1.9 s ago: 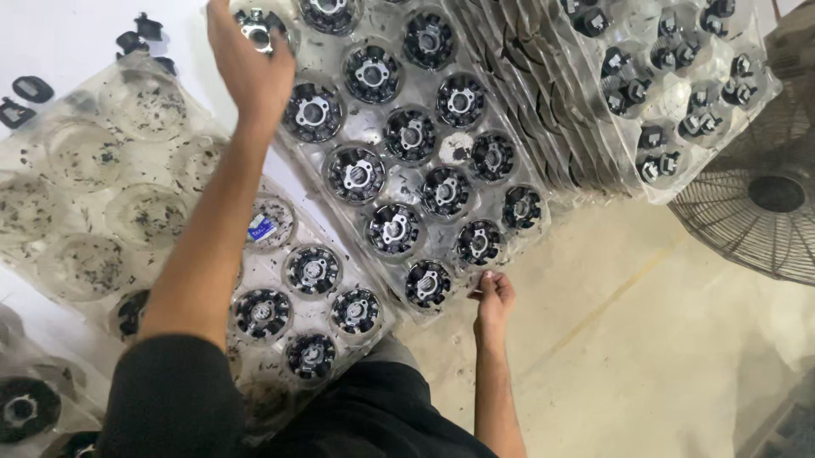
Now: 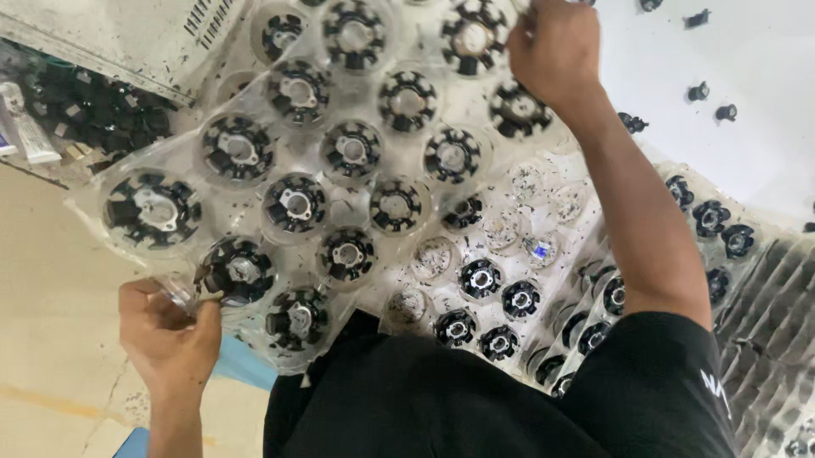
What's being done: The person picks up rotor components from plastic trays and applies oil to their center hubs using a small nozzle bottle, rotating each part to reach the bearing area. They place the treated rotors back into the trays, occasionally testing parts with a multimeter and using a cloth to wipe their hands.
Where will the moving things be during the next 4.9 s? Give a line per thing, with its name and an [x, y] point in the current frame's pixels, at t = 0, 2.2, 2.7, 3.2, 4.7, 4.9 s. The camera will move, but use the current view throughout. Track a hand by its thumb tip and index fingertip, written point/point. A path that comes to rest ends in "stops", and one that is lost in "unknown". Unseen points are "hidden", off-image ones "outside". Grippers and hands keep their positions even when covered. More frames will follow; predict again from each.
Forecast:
clear plastic tray full of rotors: [346, 153] [689, 303] [689, 303] [689, 303] hidden hidden
clear plastic tray full of rotors: [270, 51] [270, 51] [323, 144] [353, 173] [728, 372] [728, 372]
left hand: [210, 303]/[171, 290] [213, 265]/[160, 260] [255, 277]/[231, 267] [174, 289]/[146, 281] [510, 200]/[524, 196] [380, 261]/[385, 250]
right hand: [553, 43]/[557, 35] [528, 223]/[535, 222] unknown

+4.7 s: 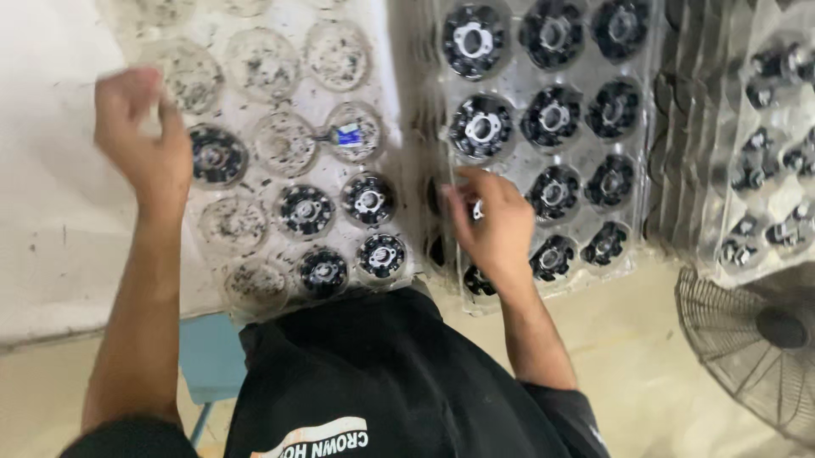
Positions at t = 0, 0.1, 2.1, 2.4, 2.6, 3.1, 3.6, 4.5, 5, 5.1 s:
partly empty clear tray with five rotors: [287, 142] [287, 142] [474, 134] [548, 116] [567, 116] [580, 68] [580, 68] [580, 68] hidden hidden
small white and blue nozzle tube: [346, 135] [346, 135] hidden hidden hidden [393, 281] [297, 455] outside outside outside
left hand: [161, 98]/[153, 84] [134, 246]/[116, 234] [453, 310]/[442, 286] [536, 291]/[529, 282] [570, 310]/[566, 295] [384, 383]/[357, 365] outside outside outside outside
right hand: [451, 194]/[463, 179] [377, 169]/[372, 146] unknown

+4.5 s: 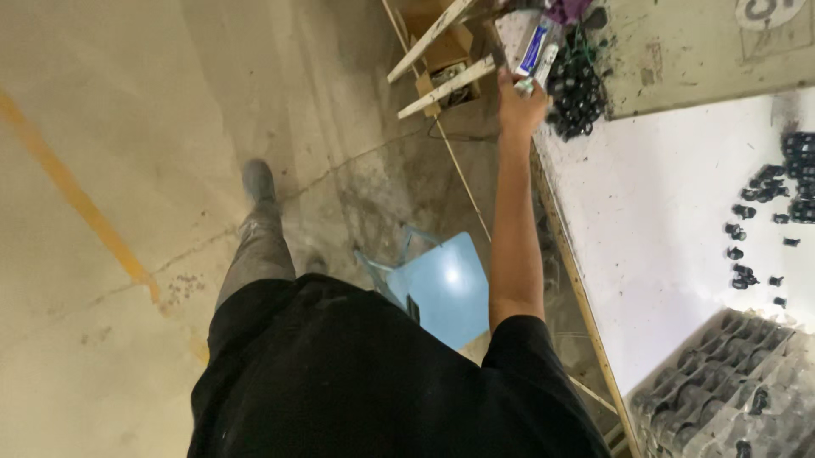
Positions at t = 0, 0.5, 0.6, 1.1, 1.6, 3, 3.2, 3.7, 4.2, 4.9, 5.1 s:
small white and blue nozzle tube: [525, 85] outside outside outside outside outside outside outside outside outside outside
left hand: [133, 394]/[114, 392] outside outside outside outside outside outside outside outside outside outside
right hand: [501, 53]/[510, 65] outside outside outside outside outside outside outside outside outside outside

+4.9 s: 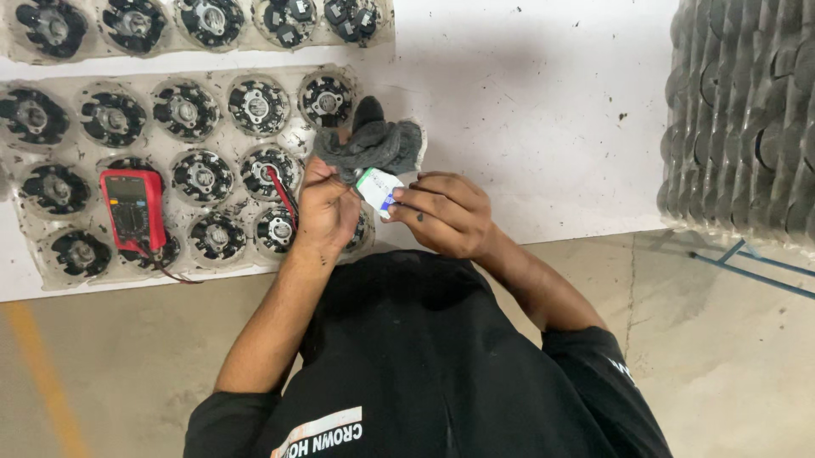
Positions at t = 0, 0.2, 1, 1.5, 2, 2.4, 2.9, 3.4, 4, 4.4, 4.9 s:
small white and blue nozzle tube: [378, 191] [379, 190] [394, 176] [405, 142] [468, 127] [512, 133] [503, 167] [511, 197] [540, 241] [582, 227] [594, 203]
dark grey cloth glove: [368, 144] [372, 141] [390, 119] [391, 79] [445, 62] outside outside hidden hidden hidden hidden
clear tray of rotors and small black parts: [208, 23] [208, 23] [208, 23] [208, 23] [208, 23] [208, 23] outside outside [442, 95] [473, 89] [473, 89]
left hand: [346, 177]/[345, 136] [350, 181]/[351, 141] [366, 158]/[362, 141] [372, 137]/[364, 124] [416, 109]/[414, 87] outside outside [506, 133]/[510, 121] [444, 229]/[453, 210] [502, 186]/[520, 169] [512, 186]/[503, 167]
right hand: [388, 210]/[394, 205] [389, 205]/[391, 197] [406, 167]/[397, 169] [407, 147]/[400, 140] [473, 130]/[478, 126] [521, 134]/[514, 134] [511, 168]/[505, 167] [521, 200]/[517, 198] [550, 246]/[550, 240] [589, 230]/[590, 225] [595, 210]/[614, 205]

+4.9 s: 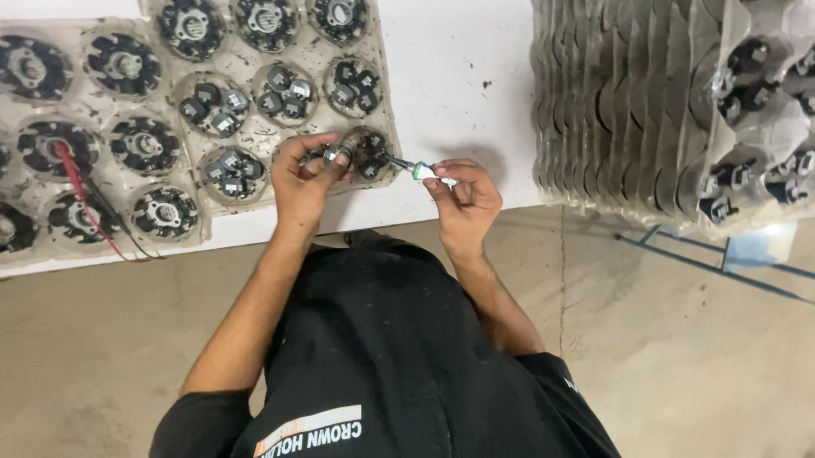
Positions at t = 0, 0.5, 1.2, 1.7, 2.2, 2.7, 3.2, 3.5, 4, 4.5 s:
small white and blue nozzle tube: [424, 172] [403, 203] [387, 220] [379, 217] [418, 197] [393, 212] [392, 214] [391, 216] [471, 174] [470, 171]
small round black component: [334, 156] [330, 189] [327, 193] [324, 186] [339, 194] [342, 203] [346, 203] [344, 206] [342, 148] hidden
left hand: [345, 157]/[334, 136] [353, 199]/[322, 163] [348, 208]/[325, 164] [349, 205]/[326, 158] [346, 209]/[345, 163] [335, 215]/[360, 175] [337, 214]/[365, 180] [325, 221]/[366, 183] [345, 161]/[339, 136] [342, 154]/[342, 133]
right hand: [429, 181]/[442, 173] [407, 207]/[432, 213] [388, 220]/[413, 233] [382, 218]/[406, 233] [421, 205]/[454, 188] [396, 209]/[418, 217] [402, 207]/[420, 222] [401, 209]/[417, 222] [470, 180]/[493, 179] [478, 179]/[490, 172]

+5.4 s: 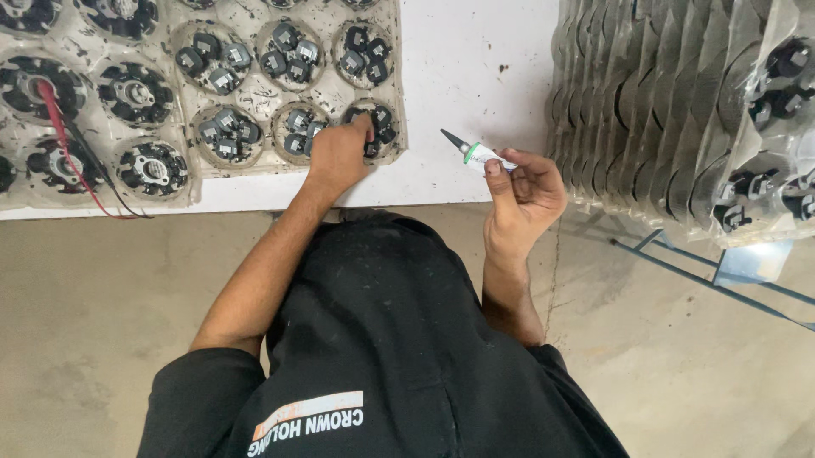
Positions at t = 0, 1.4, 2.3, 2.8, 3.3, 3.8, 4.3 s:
small white and blue nozzle tube: [483, 156] [467, 223] [510, 182] [514, 182] [510, 172] [452, 220] [445, 233]
small round black component: [369, 134] [390, 217] [360, 139] hidden hidden hidden hidden
small round black component: hidden hidden hidden hidden [377, 112] [375, 176] [377, 186]
left hand: [366, 156]/[365, 136] [373, 218]/[346, 168] [377, 155]/[357, 135] [397, 142]/[406, 129] [380, 122]/[380, 93] [384, 195]/[358, 139] [388, 201]/[376, 149]
right hand: [492, 165]/[509, 158] [468, 228]/[500, 230] [514, 187]/[539, 191] [518, 191]/[544, 179] [500, 183]/[529, 178] [448, 214]/[472, 226] [440, 227]/[464, 240]

